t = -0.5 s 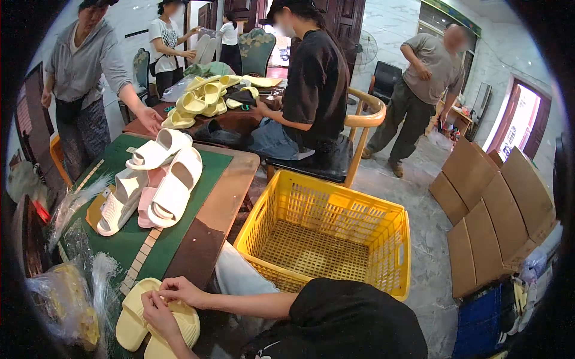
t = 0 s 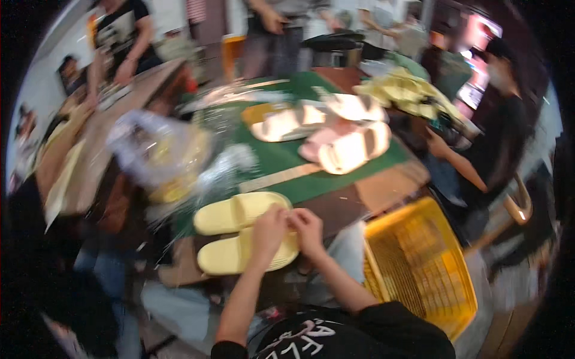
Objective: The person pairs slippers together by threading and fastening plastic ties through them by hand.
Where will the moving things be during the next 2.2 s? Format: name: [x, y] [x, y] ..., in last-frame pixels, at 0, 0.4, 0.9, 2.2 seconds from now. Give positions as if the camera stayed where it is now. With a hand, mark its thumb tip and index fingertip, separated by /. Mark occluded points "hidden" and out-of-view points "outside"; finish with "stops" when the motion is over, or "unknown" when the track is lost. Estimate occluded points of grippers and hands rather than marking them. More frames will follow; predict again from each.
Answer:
pair of yellow slippers: [247, 233] [240, 239] [245, 240] [76, 158]
left hand: [281, 212]/[279, 214] [246, 233]/[240, 220] [245, 234]/[244, 226] [98, 164]/[95, 157]
right hand: [288, 216]/[286, 214] [293, 214]/[290, 214] [306, 208]/[298, 204] [299, 211]/[293, 213]

